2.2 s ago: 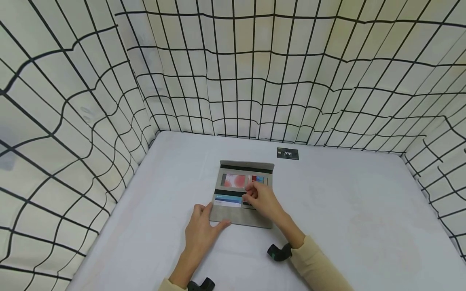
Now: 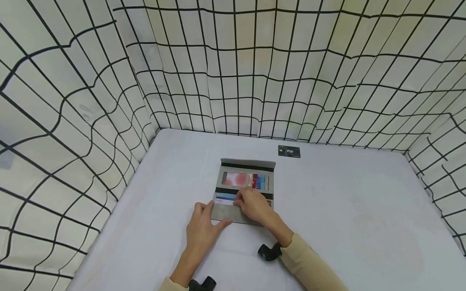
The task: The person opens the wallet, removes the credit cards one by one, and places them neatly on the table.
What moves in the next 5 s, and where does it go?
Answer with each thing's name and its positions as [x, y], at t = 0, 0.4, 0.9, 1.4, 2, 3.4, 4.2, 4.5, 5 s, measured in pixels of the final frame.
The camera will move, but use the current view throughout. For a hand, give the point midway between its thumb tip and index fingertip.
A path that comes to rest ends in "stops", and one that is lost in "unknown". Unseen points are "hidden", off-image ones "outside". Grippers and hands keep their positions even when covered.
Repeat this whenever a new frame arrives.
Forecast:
silver-white card: [226, 202] [225, 202] [226, 201] [227, 200] [228, 199] [229, 196] [231, 194] [233, 193] [239, 187]
right hand: [226, 202] [227, 201] [228, 200] [229, 198] [228, 200] [230, 193] [231, 192] [232, 192] [239, 186]

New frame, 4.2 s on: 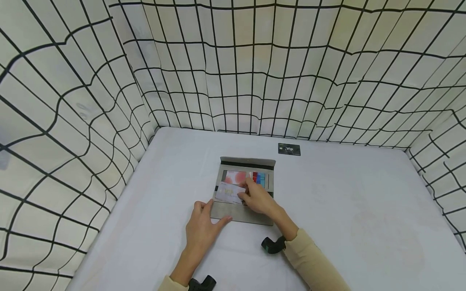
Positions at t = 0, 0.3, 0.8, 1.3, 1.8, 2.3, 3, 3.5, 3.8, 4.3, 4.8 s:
silver-white card: [230, 193] [232, 191] [239, 186] [256, 176] [266, 171] [277, 168] [290, 169] [290, 168] [289, 165] stops
right hand: [230, 191] [232, 191] [239, 185] [255, 175] [265, 171] [278, 167] [291, 167] [292, 166] [291, 163] stops

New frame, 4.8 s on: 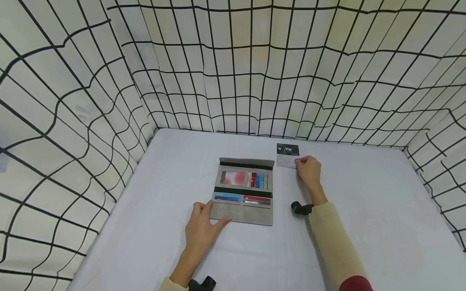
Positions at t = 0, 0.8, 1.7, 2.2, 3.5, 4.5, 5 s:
right hand: [289, 160] [288, 161] [288, 162] [280, 165] [260, 189] [236, 198] [230, 198]

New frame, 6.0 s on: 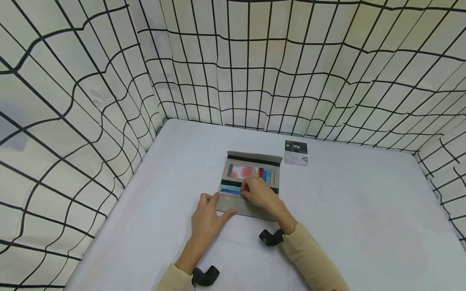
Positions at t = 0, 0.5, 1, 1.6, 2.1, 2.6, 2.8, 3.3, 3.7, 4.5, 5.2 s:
right hand: [232, 192] [232, 192] [232, 191] [234, 189] [234, 187] [233, 186] [233, 187] [233, 188] [233, 187] [235, 181] [237, 185]

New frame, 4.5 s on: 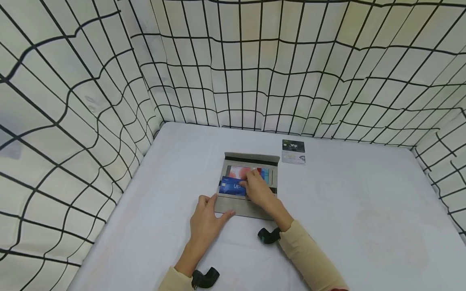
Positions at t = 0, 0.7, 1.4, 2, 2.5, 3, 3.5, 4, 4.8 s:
dark blue VIP card: [233, 187] [233, 187] [244, 183] [265, 172] [276, 169] [289, 168] [293, 169] stops
right hand: [232, 181] [234, 186] [244, 182] [265, 172] [278, 168] [289, 168] [293, 170] stops

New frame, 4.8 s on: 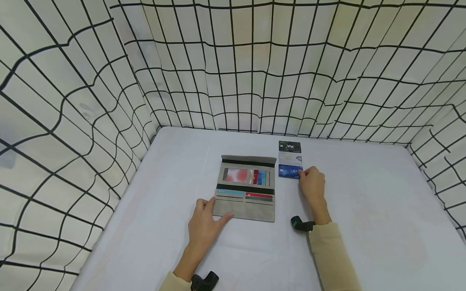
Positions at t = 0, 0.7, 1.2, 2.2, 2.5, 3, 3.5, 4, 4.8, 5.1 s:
right hand: [293, 172] [293, 172] [294, 172] [295, 170] [294, 169] [289, 168] [279, 172] [270, 179] [263, 190] [261, 193]

